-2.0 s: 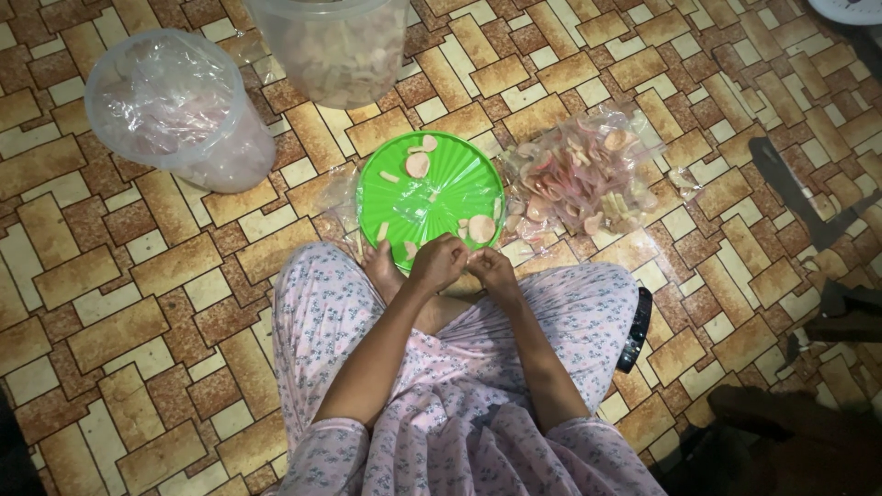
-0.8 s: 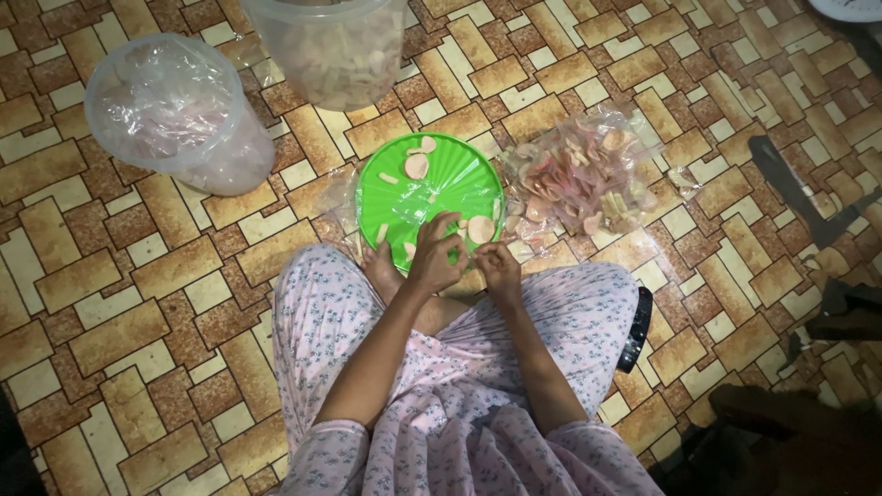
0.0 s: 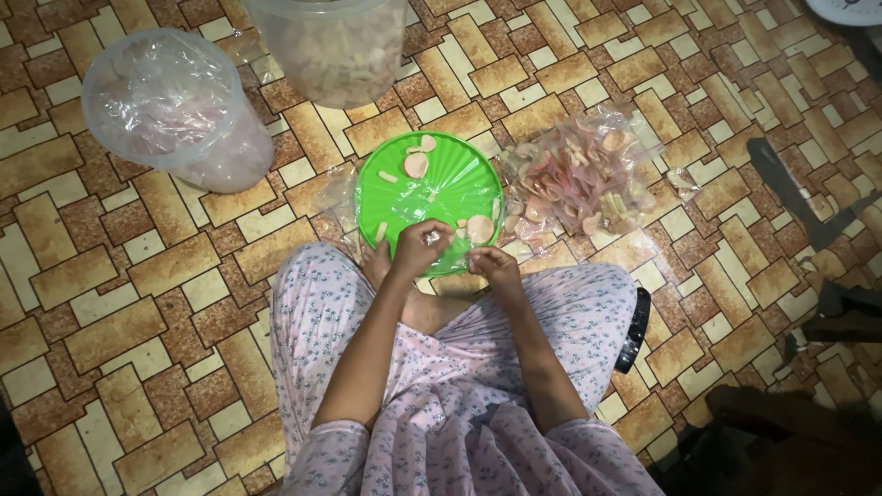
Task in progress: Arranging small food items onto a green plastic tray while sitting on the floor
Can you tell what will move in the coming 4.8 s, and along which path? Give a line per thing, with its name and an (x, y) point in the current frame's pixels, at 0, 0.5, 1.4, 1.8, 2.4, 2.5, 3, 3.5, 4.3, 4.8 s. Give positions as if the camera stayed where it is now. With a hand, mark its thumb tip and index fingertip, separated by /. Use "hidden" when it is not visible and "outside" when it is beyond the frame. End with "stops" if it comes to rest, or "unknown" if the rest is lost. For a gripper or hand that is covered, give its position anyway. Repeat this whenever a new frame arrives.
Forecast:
left hand: (450, 242)/(454, 233) (463, 263)/(467, 246) (466, 264)/(465, 249) (463, 258)/(465, 253) (463, 260)/(462, 253) (463, 258)/(462, 253) (453, 249)/(452, 246) (456, 249)/(455, 247) (457, 250)/(455, 248) (451, 247)/(451, 244)

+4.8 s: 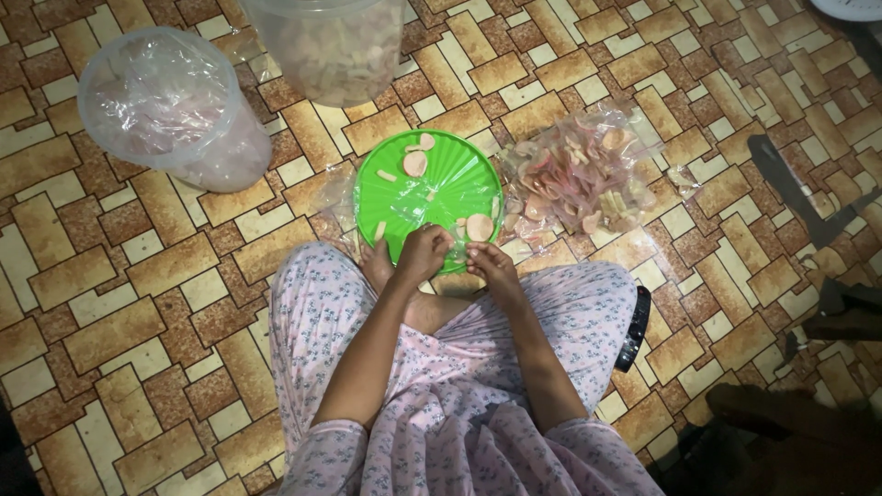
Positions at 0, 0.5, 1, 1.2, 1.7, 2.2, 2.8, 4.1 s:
small clear plastic pouch: (459, 248) (459, 248) (459, 247) (459, 247) (459, 247) (459, 248) (459, 248) (407, 200)
left hand: (450, 246)/(450, 244) (448, 244)/(448, 242) (449, 244)/(448, 242) (449, 245)/(448, 243) (450, 244)/(448, 242) (450, 245)/(448, 244) (450, 245)/(448, 242) (394, 199)/(392, 193)
right hand: (469, 252)/(468, 243) (469, 251)/(468, 243) (470, 251)/(467, 243) (470, 251)/(468, 243) (469, 251)/(467, 243) (469, 251)/(467, 244) (469, 252)/(467, 244) (464, 210)/(464, 201)

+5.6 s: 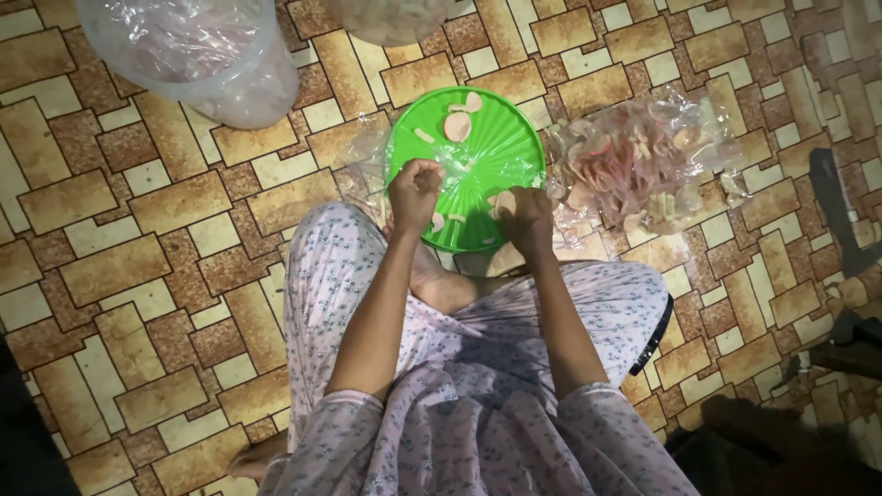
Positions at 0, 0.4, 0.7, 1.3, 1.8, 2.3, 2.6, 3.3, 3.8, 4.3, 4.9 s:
small clear plastic pouch: (449, 175) (449, 173) (444, 172) (446, 171) (453, 182) (487, 220) (494, 228) (494, 233) (493, 232) (496, 232) (501, 232)
pale stick-shaped cracker: (456, 218) (456, 218) (456, 218) hidden hidden (500, 226) (502, 232) (497, 232) hidden hidden hidden
left hand: (439, 174)/(437, 168) (439, 174)/(438, 169) (434, 169)/(432, 164) (434, 171)/(432, 165) (444, 181)/(444, 175) (476, 217)/(476, 216) (488, 232)/(488, 231) (494, 240)/(495, 229) (495, 240)/(498, 225) (495, 245)/(501, 234) (493, 239)/(500, 230)
right hand: (500, 211)/(511, 190) (493, 210)/(501, 195) (483, 218)/(487, 208) (444, 232)/(442, 218) (458, 238)/(459, 216) (492, 232)/(501, 218) (499, 238)/(506, 221) (497, 239)/(505, 227) (496, 239)/(500, 227) (499, 236)/(496, 230) (501, 235)/(505, 232)

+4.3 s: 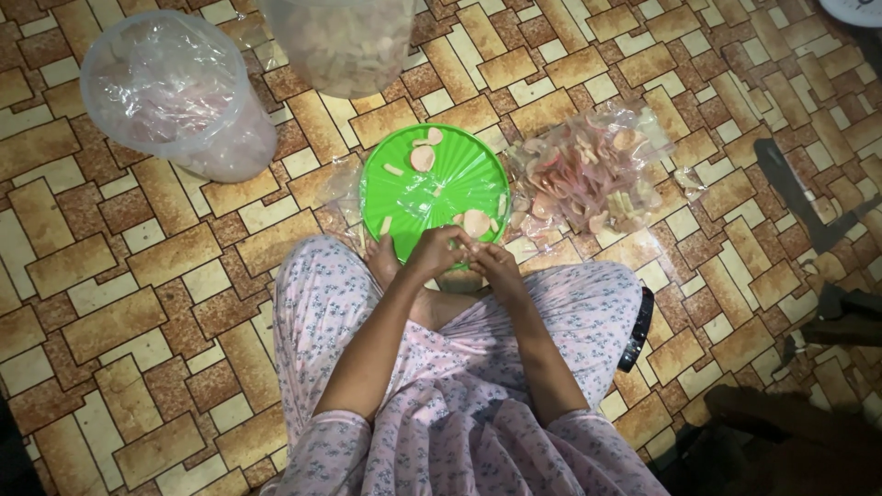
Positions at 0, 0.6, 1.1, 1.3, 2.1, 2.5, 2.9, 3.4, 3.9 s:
small clear plastic pouch: (467, 245) (472, 246) (472, 243) (473, 245) (474, 243) (471, 240) (466, 233) (445, 219) (423, 197)
left hand: (467, 258)/(471, 247) (465, 252)/(470, 243) (465, 247)/(469, 240) (467, 250)/(471, 241) (464, 249)/(468, 239) (463, 246)/(464, 238) (452, 232)/(452, 227) (438, 222)/(439, 215) (412, 202)/(410, 195)
right hand: (470, 249)/(468, 245) (473, 249)/(477, 246) (481, 243)/(484, 241) (484, 243)/(487, 240) (489, 241)/(488, 239) (490, 239)/(489, 237) (488, 238)/(489, 233) (485, 241)/(487, 234) (480, 241)/(483, 234)

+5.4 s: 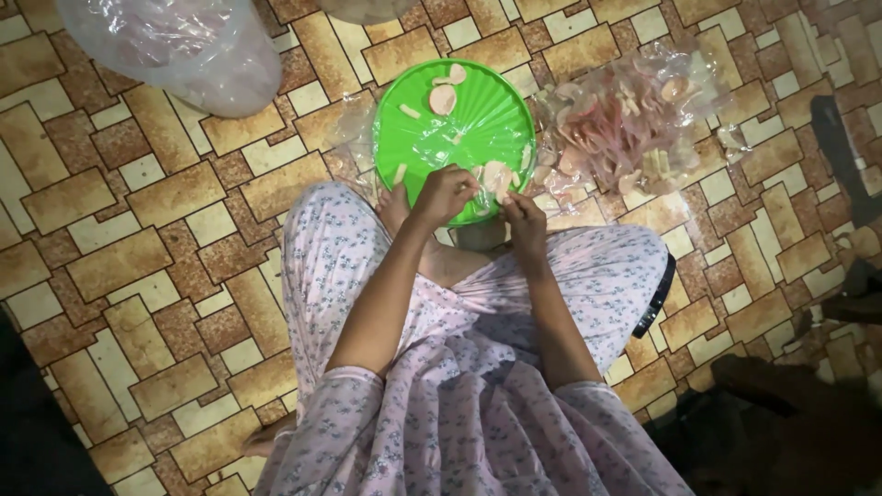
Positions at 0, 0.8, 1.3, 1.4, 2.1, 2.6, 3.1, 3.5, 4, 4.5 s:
small clear plastic pouch: (485, 192) (491, 196) (491, 199) (491, 199) (492, 198) (492, 199) (487, 187) (447, 148) (451, 150) (461, 166)
curved pale cracker piece: (502, 193) (496, 196) (496, 198) (496, 198) (490, 199) (493, 200) (480, 186) (438, 148) (442, 148) hidden
left hand: (475, 193)/(479, 188) (483, 202)/(488, 198) (484, 208)/(488, 201) (483, 206)/(488, 198) (481, 203)/(489, 188) (486, 212)/(493, 193) (479, 198)/(485, 183) (441, 157)/(435, 139) (443, 158)/(439, 140) (456, 169)/(453, 148)
right hand: (506, 199)/(508, 191) (502, 199)/(502, 194) (493, 205)/(500, 200) (494, 204)/(502, 201) (495, 204)/(515, 186) (493, 203)/(515, 183) (504, 199)/(521, 183) (501, 201)/(512, 180) (491, 198)/(487, 183) (501, 192)/(504, 183)

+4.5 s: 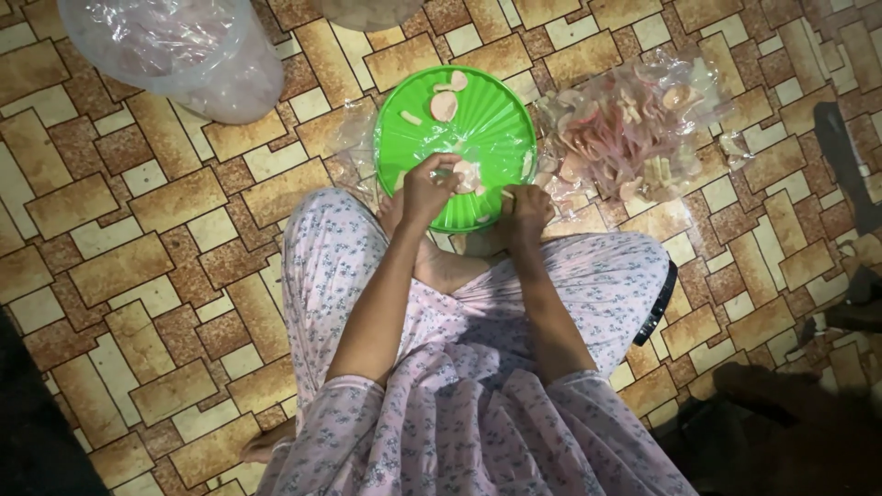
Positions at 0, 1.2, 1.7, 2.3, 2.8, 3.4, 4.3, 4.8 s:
small clear plastic pouch: (464, 174) (489, 196) (489, 202) (488, 209) (488, 207) (490, 208) (490, 205) (485, 201)
left hand: (459, 176)/(457, 156) (483, 202)/(489, 185) (483, 202)/(485, 182) (486, 212)/(488, 192) (490, 212)/(493, 193) (486, 215)/(494, 193) (487, 214)/(491, 193) (482, 210)/(488, 187)
right hand: (505, 198)/(508, 190) (502, 203)/(508, 192) (494, 210)/(502, 196) (485, 212)/(492, 201) (494, 208)/(495, 201) (492, 212)/(498, 206) (493, 215)/(507, 187) (499, 210)/(510, 187)

